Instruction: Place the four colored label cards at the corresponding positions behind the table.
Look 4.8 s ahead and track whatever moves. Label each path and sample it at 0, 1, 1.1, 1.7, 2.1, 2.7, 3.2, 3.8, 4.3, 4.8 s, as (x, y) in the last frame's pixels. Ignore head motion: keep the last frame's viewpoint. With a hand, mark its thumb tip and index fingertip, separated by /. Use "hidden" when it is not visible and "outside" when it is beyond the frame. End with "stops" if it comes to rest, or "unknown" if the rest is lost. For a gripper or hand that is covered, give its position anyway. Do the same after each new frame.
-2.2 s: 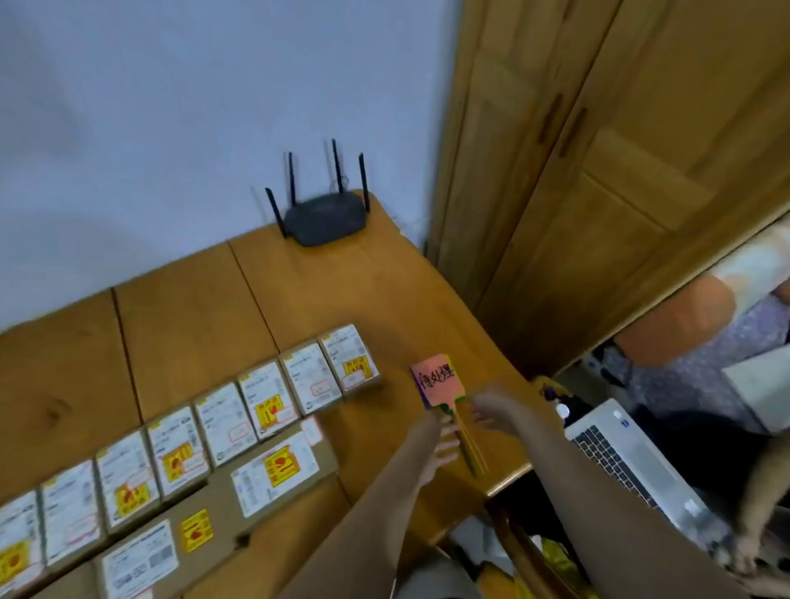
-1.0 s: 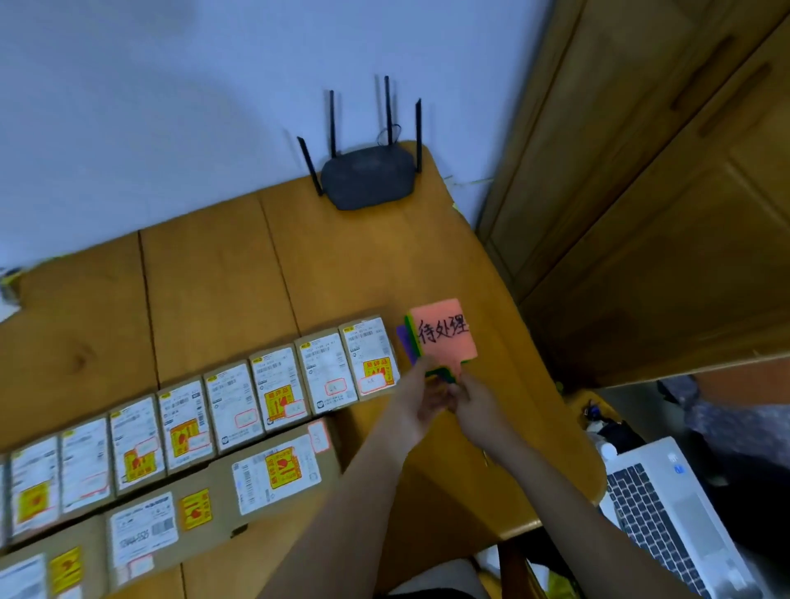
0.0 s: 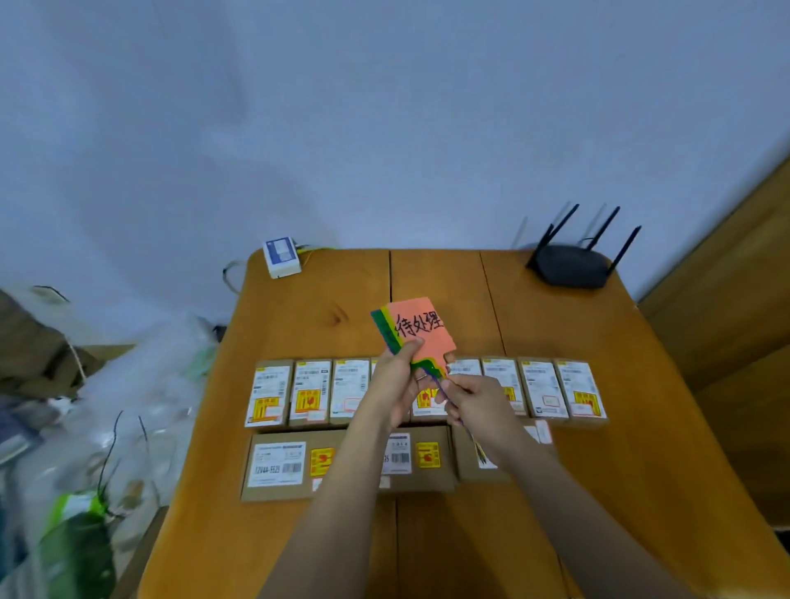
pink label card: (420, 327) (335, 284) (331, 279) (311, 255) (314, 272) stops
yellow label card: (390, 324) (308, 289) (307, 285) (260, 272) (246, 280) (269, 261) (349, 275) (421, 267) (380, 265) (373, 274)
green label card: (383, 329) (299, 291) (294, 287) (239, 279) (224, 285) (247, 270) (307, 286) (368, 287) (348, 274) (345, 282)
purple label card: hidden (292, 290) (287, 287) (233, 281) (219, 289) (238, 269) (282, 288) (346, 289) (330, 277) (328, 285)
left hand: (422, 343)/(425, 336) (343, 321)/(345, 322) (332, 316)/(333, 320) (279, 292)/(282, 298) (263, 298)/(267, 305) (281, 289)/(284, 297) (326, 317)/(323, 320) (390, 315)/(382, 321) (365, 296)/(361, 300) (362, 301)/(358, 303)
right hand: (446, 381)/(433, 393) (349, 322)/(343, 327) (334, 322)/(329, 327) (304, 287)/(302, 288) (310, 296)/(308, 295) (279, 296)/(278, 302) (351, 321)/(349, 326) (430, 303)/(427, 304) (382, 295)/(380, 295) (374, 305)/(375, 301)

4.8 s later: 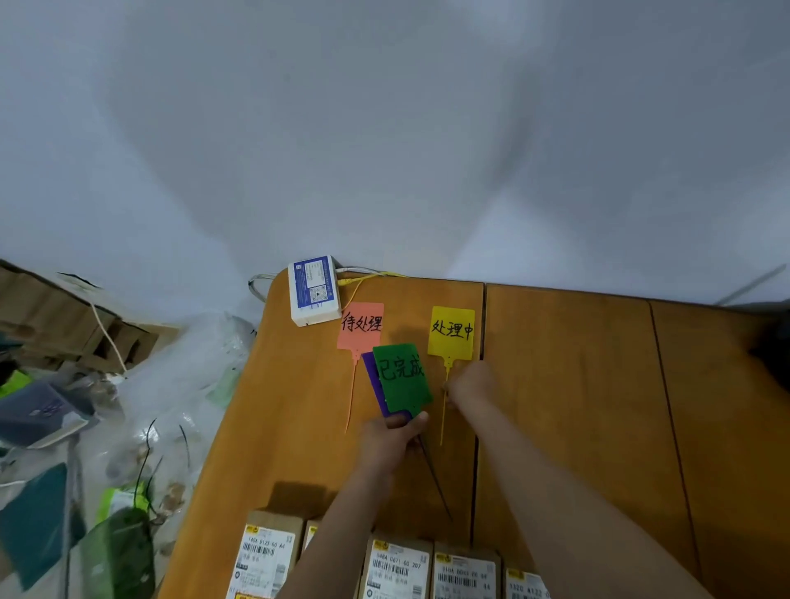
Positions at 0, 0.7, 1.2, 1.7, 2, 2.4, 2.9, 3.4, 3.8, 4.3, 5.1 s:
green label card: (402, 378) (394, 371) (574, 467) outside (736, 429) (587, 366) (557, 345) stops
purple label card: (373, 379) (359, 370) (466, 438) (579, 497) (569, 457) (515, 407) (502, 380) (531, 398) (569, 476) (537, 441) (744, 419)
left hand: (428, 417)/(422, 420) (425, 428)/(415, 437) (522, 583)/(536, 589) outside (670, 583)/(673, 577) (578, 472)/(588, 472) (559, 433)/(563, 430) (597, 494)/(612, 492) outside outside outside/(775, 552)
right hand: (448, 387)/(451, 384) (426, 447)/(421, 469) outside outside (757, 516)/(760, 533) (588, 419)/(590, 427) (555, 397)/(563, 408) (617, 527)/(611, 542) outside outside outside

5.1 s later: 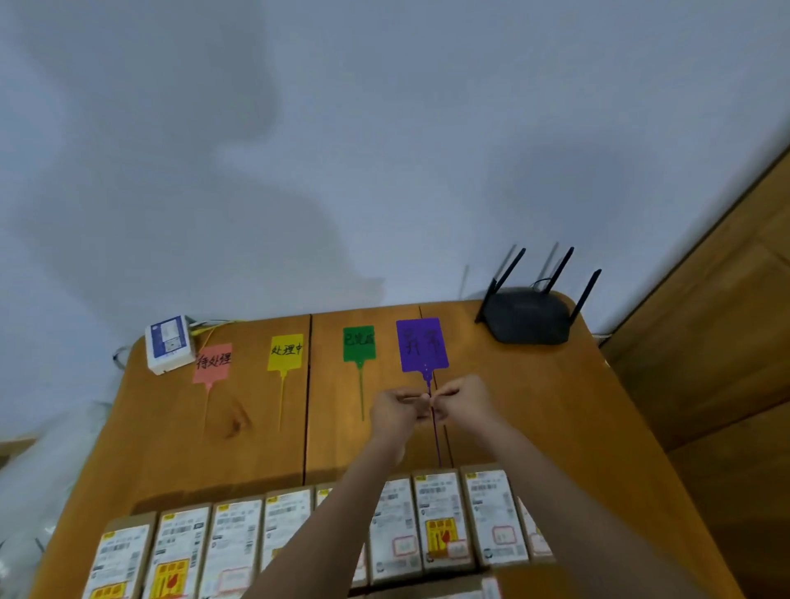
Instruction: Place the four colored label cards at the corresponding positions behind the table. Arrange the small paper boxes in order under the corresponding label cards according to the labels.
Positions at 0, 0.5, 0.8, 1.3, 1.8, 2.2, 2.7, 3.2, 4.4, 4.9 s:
purple label card: (422, 345) (445, 336) (440, 339) (435, 339) stops
small box with white label and yellow sticker: (118, 562) (118, 562) (118, 562) (118, 562) (118, 562) (118, 562) (118, 562) (118, 562) (73, 489) (82, 474)
left hand: (426, 403)/(425, 402) (446, 376)/(454, 385) (439, 377)/(454, 376) (436, 377)/(448, 381) (433, 371)/(446, 373) (415, 379)/(420, 374) (295, 465)/(307, 452) (64, 564)/(85, 552) outside outside/(9, 477)
right hand: (433, 401)/(429, 409) (454, 373)/(455, 375) (451, 370)/(447, 374) (450, 366)/(447, 369) (448, 358)/(446, 372) (454, 374)/(452, 379) (347, 420)/(350, 443) (157, 531)/(177, 546) (44, 509)/(83, 493) outside/(64, 467)

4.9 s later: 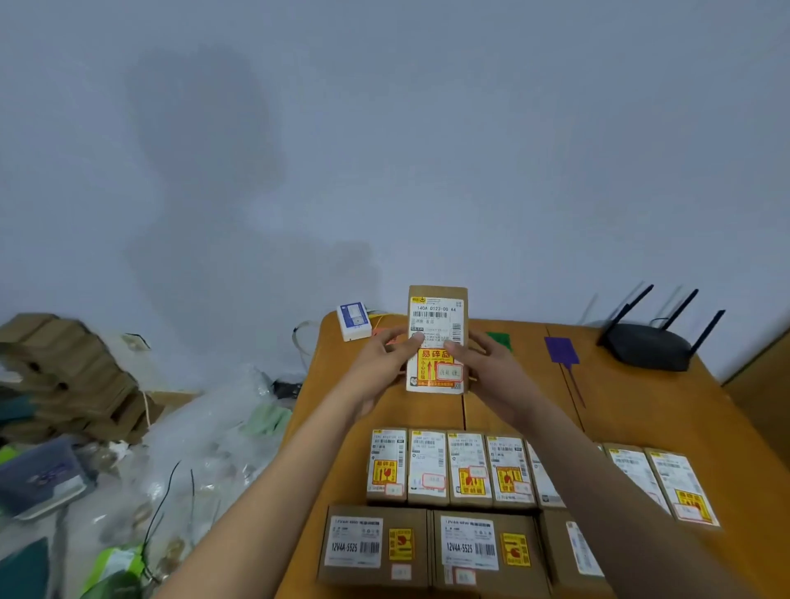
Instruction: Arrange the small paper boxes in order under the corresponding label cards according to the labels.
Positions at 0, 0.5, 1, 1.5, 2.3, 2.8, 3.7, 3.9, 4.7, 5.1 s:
small box with white label and yellow sticker: (437, 341) (459, 333) (434, 364) (417, 354) (411, 336) stops
small box with white label and yellow sticker: (388, 463) (388, 463) (388, 463) (388, 463) (388, 463) (388, 463) (375, 406) (380, 381) (447, 357) (552, 388)
left hand: (425, 337)/(415, 329) (451, 331)/(435, 320) (429, 356)/(413, 348) (406, 359)/(407, 346) (405, 346)/(403, 332) (382, 402)/(376, 397) (369, 397)/(355, 383) (372, 374)/(356, 354) (431, 359)/(415, 321) (557, 393)/(527, 352)
right hand: (443, 347)/(446, 328) (476, 332)/(468, 316) (447, 360)/(452, 358) (426, 365)/(428, 354) (419, 348)/(426, 340) (412, 425)/(410, 424) (382, 396)/(391, 391) (388, 377)/(399, 369) (464, 360)/(471, 330) (583, 394)/(581, 353)

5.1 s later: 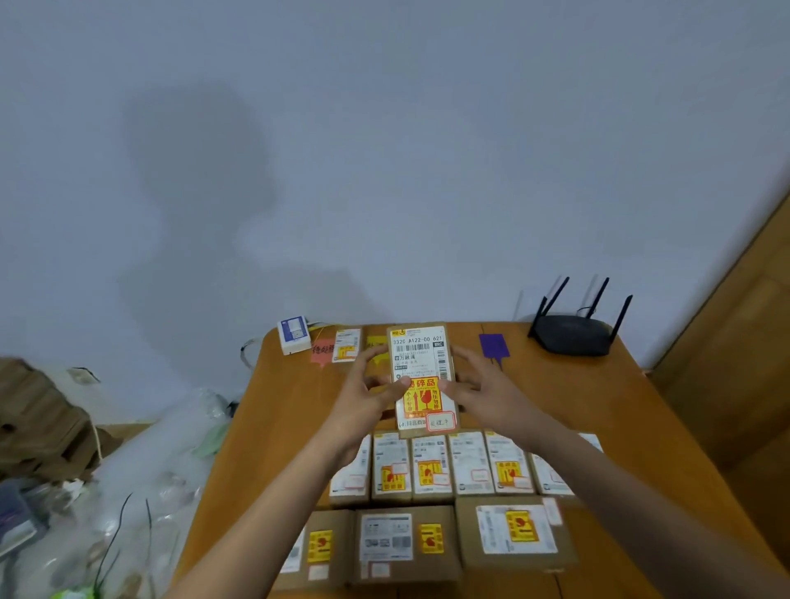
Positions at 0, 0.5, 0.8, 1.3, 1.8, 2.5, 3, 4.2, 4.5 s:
small box with white label and yellow sticker: (422, 378) (456, 404) (434, 391) (411, 352) (406, 345) stops
small box with plain white label: (351, 471) (351, 471) (351, 471) (351, 471) (351, 471) (351, 471) (351, 471) (351, 466) (346, 448)
left hand: (411, 381)/(392, 347) (447, 400)/(432, 378) (425, 382)/(414, 371) (402, 348)/(398, 335) (404, 347)/(399, 333) (393, 341)/(385, 332) (359, 408)/(358, 399) (331, 445)/(337, 446) (330, 429)/(337, 434)
right hand: (434, 380)/(443, 343) (481, 392)/(483, 382) (458, 385)/(457, 374) (419, 348)/(418, 343) (413, 348)/(409, 345) (419, 337)/(428, 333) (410, 396)/(404, 389) (353, 436)/(361, 447) (352, 427)/(346, 433)

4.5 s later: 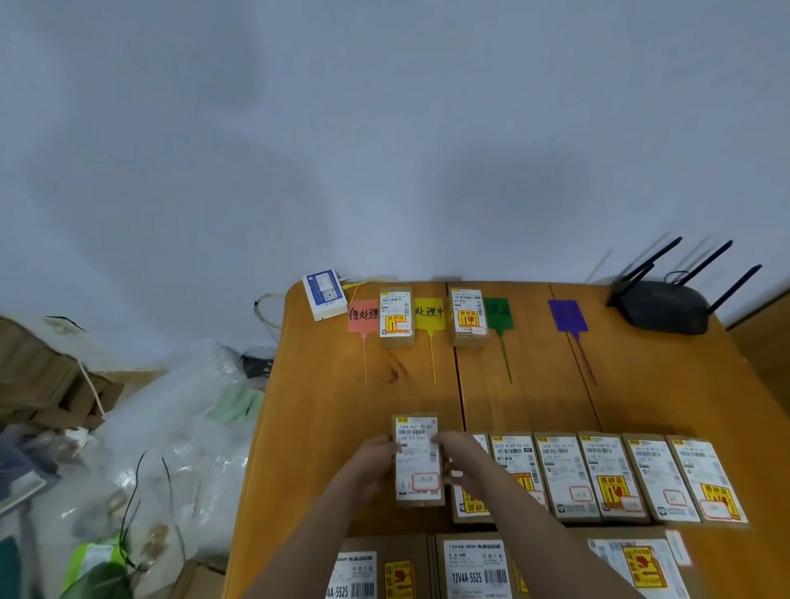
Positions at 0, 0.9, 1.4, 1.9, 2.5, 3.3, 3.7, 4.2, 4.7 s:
small box with plain white label: (417, 459) (424, 427) (430, 441) (426, 448) (412, 435) (400, 366) stops
small box with white label and yellow sticker: (470, 485) (470, 485) (470, 485) (470, 485) (470, 485) (470, 485) (470, 485) (470, 477) (454, 457)
left hand: (407, 449)/(414, 453) (377, 407)/(391, 397) (377, 420)/(399, 415) (375, 428)/(395, 421) (376, 421)/(388, 429) (384, 349)/(390, 357) (377, 354)/(379, 357) (451, 444)/(445, 450) (442, 433)/(442, 439)
right hand: (434, 446)/(424, 451) (488, 410)/(463, 406) (496, 425)/(470, 419) (491, 433)/(466, 426) (446, 414)/(440, 417) (414, 343)/(408, 352) (438, 354)/(442, 362) (484, 436)/(478, 452) (478, 432)/(467, 443)

